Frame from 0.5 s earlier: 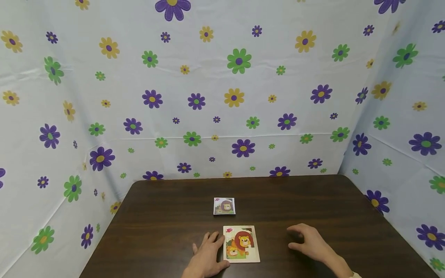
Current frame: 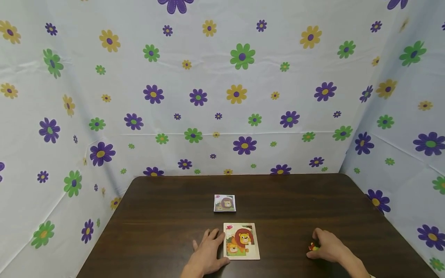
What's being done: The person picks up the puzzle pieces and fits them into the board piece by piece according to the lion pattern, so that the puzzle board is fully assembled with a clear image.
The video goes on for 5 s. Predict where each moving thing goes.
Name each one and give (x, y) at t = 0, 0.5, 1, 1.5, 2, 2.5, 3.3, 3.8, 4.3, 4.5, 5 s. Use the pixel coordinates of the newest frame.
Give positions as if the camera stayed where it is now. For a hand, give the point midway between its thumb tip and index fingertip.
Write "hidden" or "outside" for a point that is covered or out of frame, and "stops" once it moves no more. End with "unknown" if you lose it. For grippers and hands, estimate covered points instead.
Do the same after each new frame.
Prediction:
colorful lion puzzle piece: hidden (314, 246) (300, 235) (279, 222) (255, 234) (255, 238) (253, 245) (251, 246) stops

